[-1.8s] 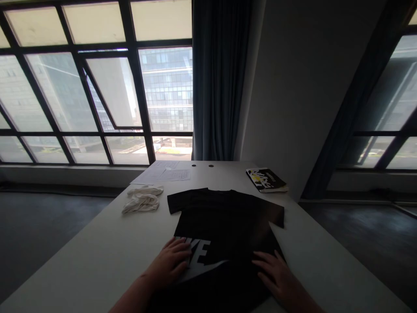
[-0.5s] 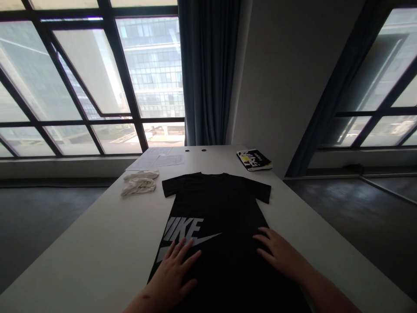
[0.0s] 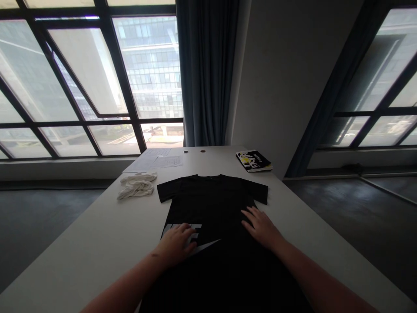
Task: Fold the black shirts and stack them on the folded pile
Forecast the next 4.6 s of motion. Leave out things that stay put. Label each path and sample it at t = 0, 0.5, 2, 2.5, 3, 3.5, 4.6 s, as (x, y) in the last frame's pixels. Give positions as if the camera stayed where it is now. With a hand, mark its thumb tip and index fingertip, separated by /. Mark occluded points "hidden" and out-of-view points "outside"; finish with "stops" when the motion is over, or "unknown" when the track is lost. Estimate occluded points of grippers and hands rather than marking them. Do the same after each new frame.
black Nike T-shirt: (216, 237) (213, 226) (214, 221) stops
left hand: (195, 243)/(197, 233) (190, 198)/(186, 191) (167, 195)/(164, 190) stops
right hand: (243, 221)/(241, 211) (233, 198)/(236, 191) (257, 185)/(258, 180) (234, 196)/(231, 188) (235, 191)/(234, 187) (231, 182)/(233, 177) (247, 201)/(245, 193)

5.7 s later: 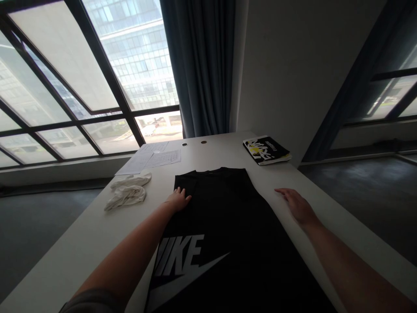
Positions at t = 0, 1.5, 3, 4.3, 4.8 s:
black Nike T-shirt: (220, 233) (214, 237) (211, 236) (208, 214) (208, 225)
left hand: (191, 196)/(184, 188) (171, 281)/(171, 255) (154, 272)/(154, 251) (142, 286)/(157, 267) (171, 284)/(185, 272)

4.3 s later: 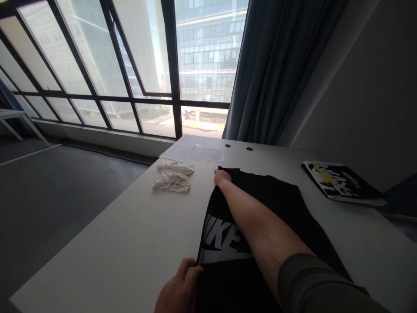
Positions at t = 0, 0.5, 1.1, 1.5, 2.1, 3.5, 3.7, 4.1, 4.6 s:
black Nike T-shirt: (261, 235) (265, 249) (264, 244) (262, 249) (263, 249) (258, 257) (263, 251) (262, 254) (270, 286)
left hand: (186, 285)/(201, 271) (233, 307)/(250, 302) outside/(261, 291) outside/(249, 291) outside outside outside outside outside
right hand: (216, 178)/(215, 173) (242, 177)/(240, 176) (239, 185)/(243, 179) (274, 184)/(275, 180) (289, 193)/(292, 191) (286, 266)/(269, 248) outside outside outside

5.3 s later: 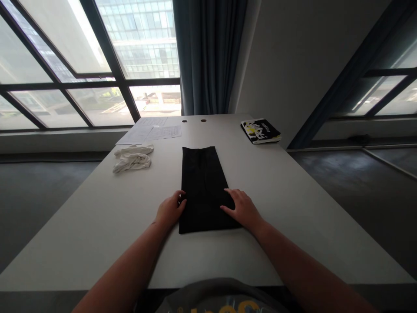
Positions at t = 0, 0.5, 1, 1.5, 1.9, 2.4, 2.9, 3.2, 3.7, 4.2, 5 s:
black Nike T-shirt: (205, 191) (205, 191) (204, 191) (204, 192) (207, 211) (208, 212) (207, 208) (207, 205) (207, 211) stops
left hand: (184, 201)/(184, 195) (183, 201)/(182, 198) (179, 207)/(178, 206) (181, 226)/(186, 221) (176, 255)/(182, 252) (189, 179)/(191, 173) (189, 162)/(190, 155) (187, 161)/(187, 158) (178, 184)/(185, 186) (194, 180)/(193, 172) (180, 242)/(185, 224)
right hand: (224, 205)/(224, 190) (232, 199)/(231, 194) (231, 204)/(226, 198) (235, 221)/(234, 219) (241, 252)/(243, 258) (222, 184)/(218, 177) (219, 161)/(217, 157) (221, 159)/(218, 158) (232, 183)/(226, 186) (219, 179)/(220, 169) (236, 237)/(231, 227)

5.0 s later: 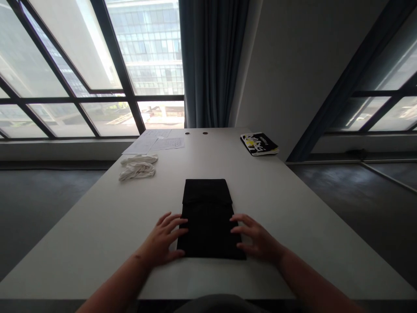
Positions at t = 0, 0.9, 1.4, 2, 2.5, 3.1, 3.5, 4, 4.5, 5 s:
black Nike T-shirt: (209, 219) (212, 217) (221, 220) (217, 215) (216, 213) (215, 210) (217, 211) (215, 212) (209, 218) (211, 229)
left hand: (182, 250)/(188, 232) (178, 244)/(190, 240) (191, 204)/(193, 203) (194, 194)/(194, 193) (215, 220)/(216, 208) (198, 212)/(194, 199) (194, 211)/(192, 211) (189, 207)/(187, 210) (186, 195)/(187, 195) (186, 202)/(189, 200)
right hand: (238, 245)/(233, 235) (244, 246)/(235, 241) (247, 201)/(243, 205) (236, 197)/(235, 197) (231, 205)/(225, 195) (228, 207)/(227, 195) (240, 203)/(239, 197) (240, 205)/(240, 203) (212, 199)/(210, 198) (194, 197)/(193, 198)

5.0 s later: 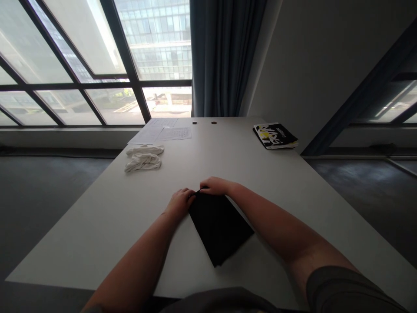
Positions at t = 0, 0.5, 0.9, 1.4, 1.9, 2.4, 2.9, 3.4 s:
black Nike T-shirt: (219, 226) (219, 225) (219, 223) (215, 211) (216, 204) (221, 208) (204, 227) (206, 229)
left hand: (194, 197)/(197, 196) (193, 197)/(196, 192) (191, 192)/(193, 190) (204, 204)/(206, 191) (191, 194)/(188, 200) (210, 203)/(210, 191) (206, 203)/(201, 200) (206, 205)/(205, 201)
right hand: (202, 192)/(201, 193) (202, 190)/(201, 190) (200, 189)/(201, 189) (221, 210)/(216, 206) (245, 208)/(232, 205) (236, 202)/(236, 188) (223, 209)/(219, 192) (224, 214)/(220, 190)

